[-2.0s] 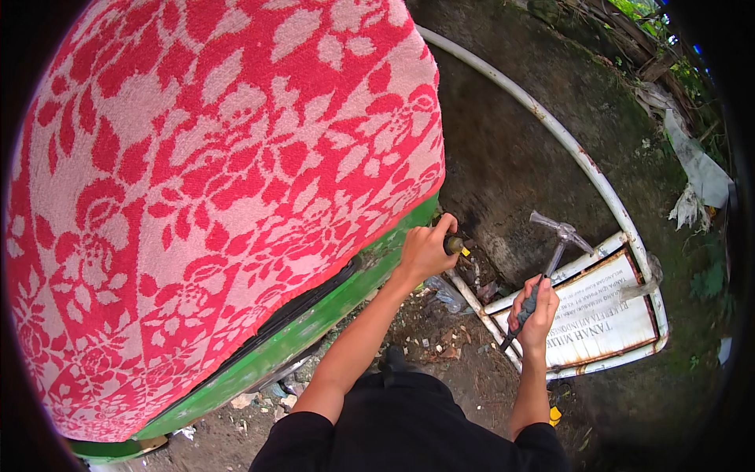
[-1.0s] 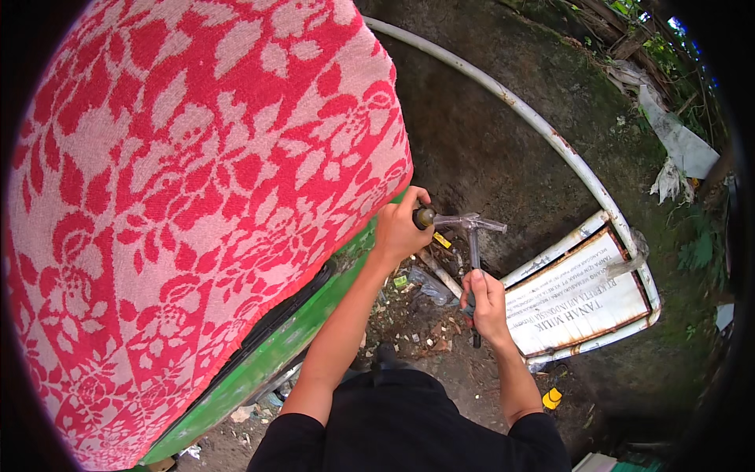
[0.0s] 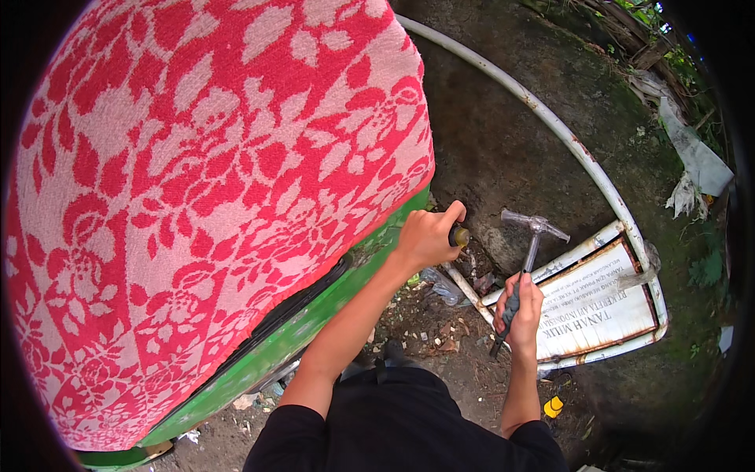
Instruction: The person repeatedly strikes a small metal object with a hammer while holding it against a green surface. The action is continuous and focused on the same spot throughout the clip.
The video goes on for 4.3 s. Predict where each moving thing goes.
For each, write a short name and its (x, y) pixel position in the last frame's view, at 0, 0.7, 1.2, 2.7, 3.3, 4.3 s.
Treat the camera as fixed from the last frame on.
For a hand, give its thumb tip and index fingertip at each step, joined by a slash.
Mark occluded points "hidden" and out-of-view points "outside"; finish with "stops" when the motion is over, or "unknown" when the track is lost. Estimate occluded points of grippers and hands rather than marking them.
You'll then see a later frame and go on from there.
metal hammer with grey grip: (526, 268) (544, 277) (514, 279) (508, 305) (463, 341) (437, 379)
screwdriver with black and yellow handle: (454, 237) (450, 227) (450, 244) (414, 289) (402, 295) (401, 291)
left hand: (457, 236)/(457, 217) (450, 228)/(447, 207) (455, 242)/(456, 221) (423, 292)/(430, 278) (425, 296)/(416, 296) (423, 292)/(414, 292)
right hand: (530, 275)/(510, 293) (527, 285)/(505, 299) (516, 287)/(498, 305) (512, 309)/(493, 326) (463, 348)/(441, 359) (422, 388)/(410, 378)

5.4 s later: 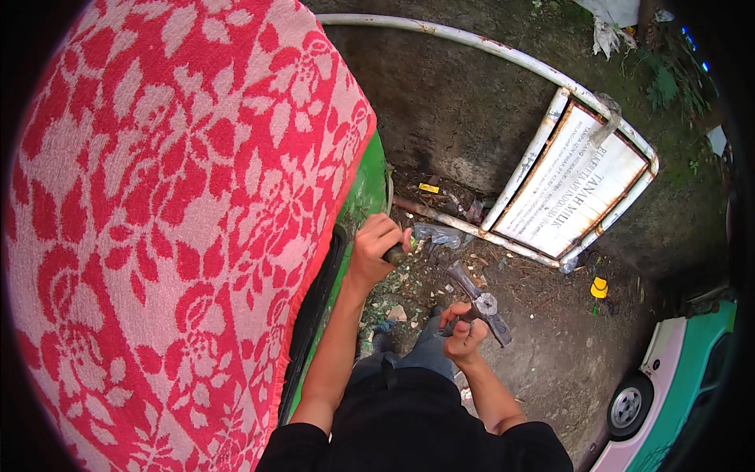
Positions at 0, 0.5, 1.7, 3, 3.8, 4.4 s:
metal hammer with grey grip: (474, 312) (463, 302) (505, 313) (455, 307) (455, 311) (461, 335)
screwdriver with black and yellow handle: (389, 250) (397, 242) (402, 238) (391, 254) (395, 247) (383, 252)
left hand: (408, 232)/(397, 241) (416, 236)/(412, 233) (420, 230)/(412, 230) (413, 241)/(401, 248) (411, 248)/(412, 235) (404, 232)/(393, 241)
right hand: (459, 322)/(447, 315) (448, 318)/(437, 311) (488, 322)/(473, 309) (441, 319)/(437, 321) (446, 328)/(440, 325) (435, 326)/(436, 321)

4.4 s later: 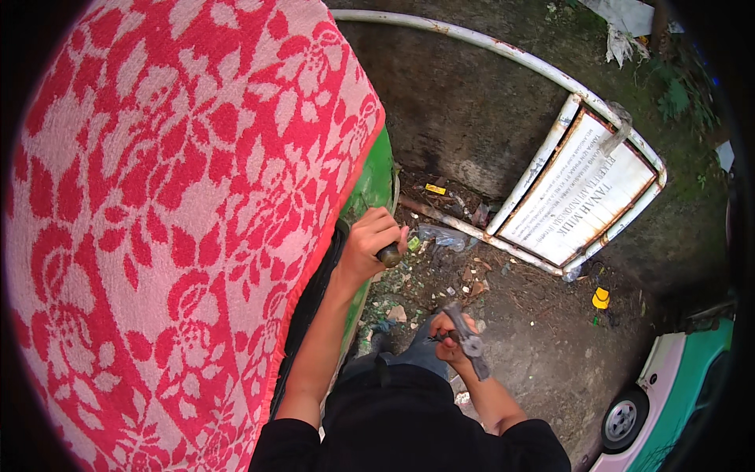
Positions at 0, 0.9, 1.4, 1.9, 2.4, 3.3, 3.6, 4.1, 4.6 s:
metal hammer with grey grip: (460, 339) (409, 321) (417, 339) (444, 296) (481, 259) (483, 197) (508, 183) (502, 177) (475, 184)
screwdriver with black and yellow handle: (383, 250) (376, 253) (376, 252) (393, 247) (419, 219) (413, 185) (412, 186) (413, 182) (408, 180)
left hand: (406, 230)/(394, 239) (399, 235)/(386, 243) (399, 234)/(385, 241) (416, 232)/(402, 240) (434, 229)/(442, 208) (430, 182)/(423, 177) (427, 185)/(421, 177) (426, 181)/(420, 173) (422, 178)/(415, 171)
right hand: (434, 328)/(435, 323) (408, 329)/(420, 324) (412, 323)/(423, 323) (434, 307)/(436, 313) (477, 266)/(462, 283) (486, 197)/(479, 219) (513, 185)/(498, 208) (500, 178)/(489, 202) (485, 180)/(478, 206)

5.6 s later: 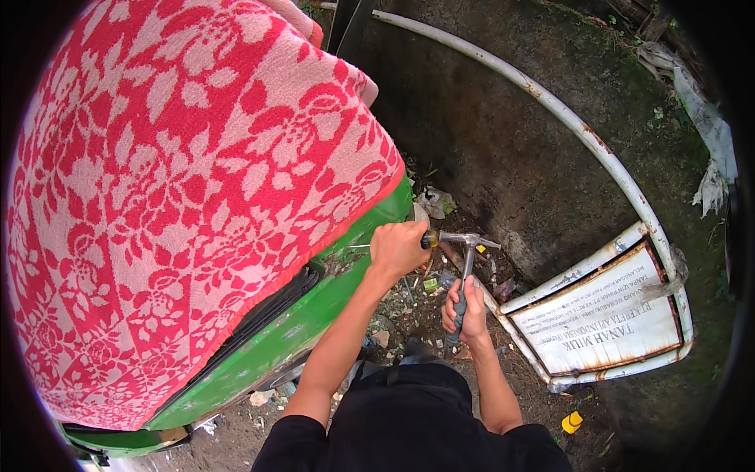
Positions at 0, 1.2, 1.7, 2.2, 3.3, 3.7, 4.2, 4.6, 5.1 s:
metal hammer with grey grip: (466, 275) (480, 267) (490, 266) (471, 269) (460, 282) (460, 283) (513, 274) (498, 267) (494, 278)
left hand: (428, 242)/(416, 237) (422, 238)/(416, 231) (423, 236)/(415, 229) (421, 238)/(415, 237) (418, 234)/(412, 235) (418, 237)/(411, 239) (415, 231)/(407, 234) (413, 229)/(404, 239) (425, 241)/(418, 236)
right hand: (485, 276)/(464, 297) (485, 266)/(466, 290) (492, 267)/(470, 288) (478, 267)/(460, 290) (476, 288)/(463, 307) (469, 290)/(458, 311) (506, 282)/(481, 302) (500, 271)/(478, 295) (503, 280)/(481, 301)

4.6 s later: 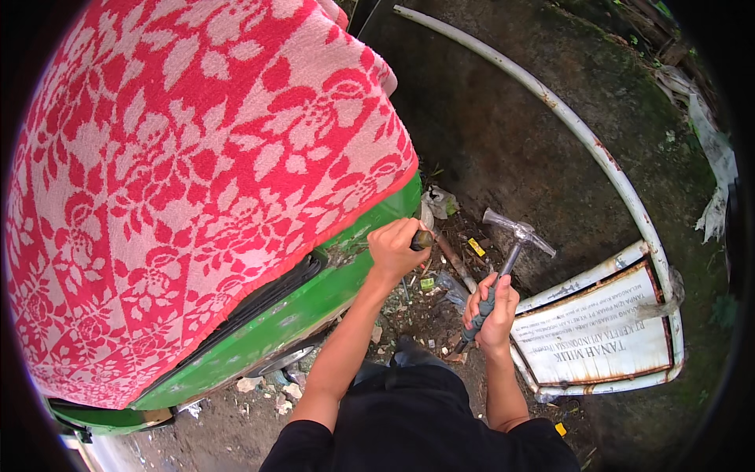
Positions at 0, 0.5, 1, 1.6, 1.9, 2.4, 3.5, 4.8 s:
metal hammer with grey grip: (505, 273) (500, 283) (506, 281) (501, 279) (503, 279) (471, 285) (466, 275) (516, 291)
left hand: (424, 226)/(414, 235) (433, 240)/(427, 234) (432, 237)/(425, 235) (432, 245)/(424, 240) (436, 245)/(427, 238) (433, 249)/(426, 240) (423, 245)/(415, 237) (426, 227)/(419, 232)
right hand: (507, 277)/(483, 298) (509, 286)/(484, 305) (500, 283)/(476, 301) (507, 281)/(485, 301) (511, 280)/(487, 300) (483, 287)/(461, 307) (480, 277)/(462, 298) (500, 292)/(473, 310)

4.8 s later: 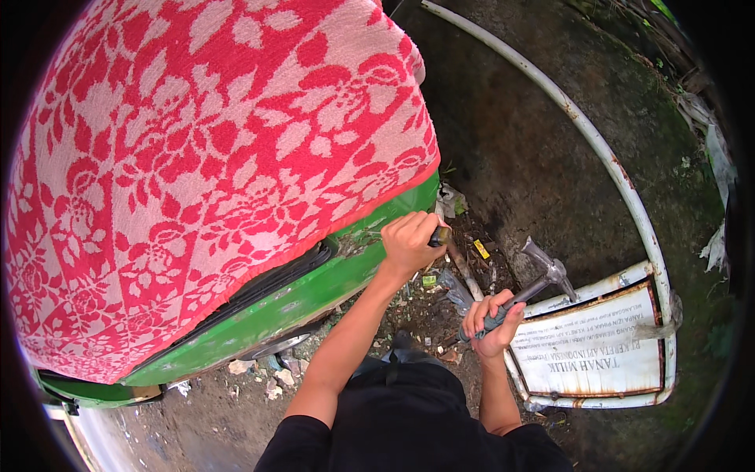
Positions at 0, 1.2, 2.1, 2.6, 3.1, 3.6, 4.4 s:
metal hammer with grey grip: (525, 296) (485, 285) (473, 276) (497, 273) (476, 285) (504, 276) (493, 277)
screwdriver with black and yellow handle: (423, 236) (421, 240) (403, 226) (421, 237) stops
left hand: (440, 224)/(433, 228) (434, 223)/(422, 237) (419, 214)/(409, 227) (436, 233)/(429, 230) (433, 233)/(428, 229) (433, 231)/(427, 229) (437, 224)/(428, 227)
right hand: (510, 296)/(481, 312) (488, 293)/(472, 309) (483, 282)/(469, 302) (504, 275)/(483, 298) (486, 290)/(468, 309) (509, 281)/(486, 302) (499, 278)/(479, 300)

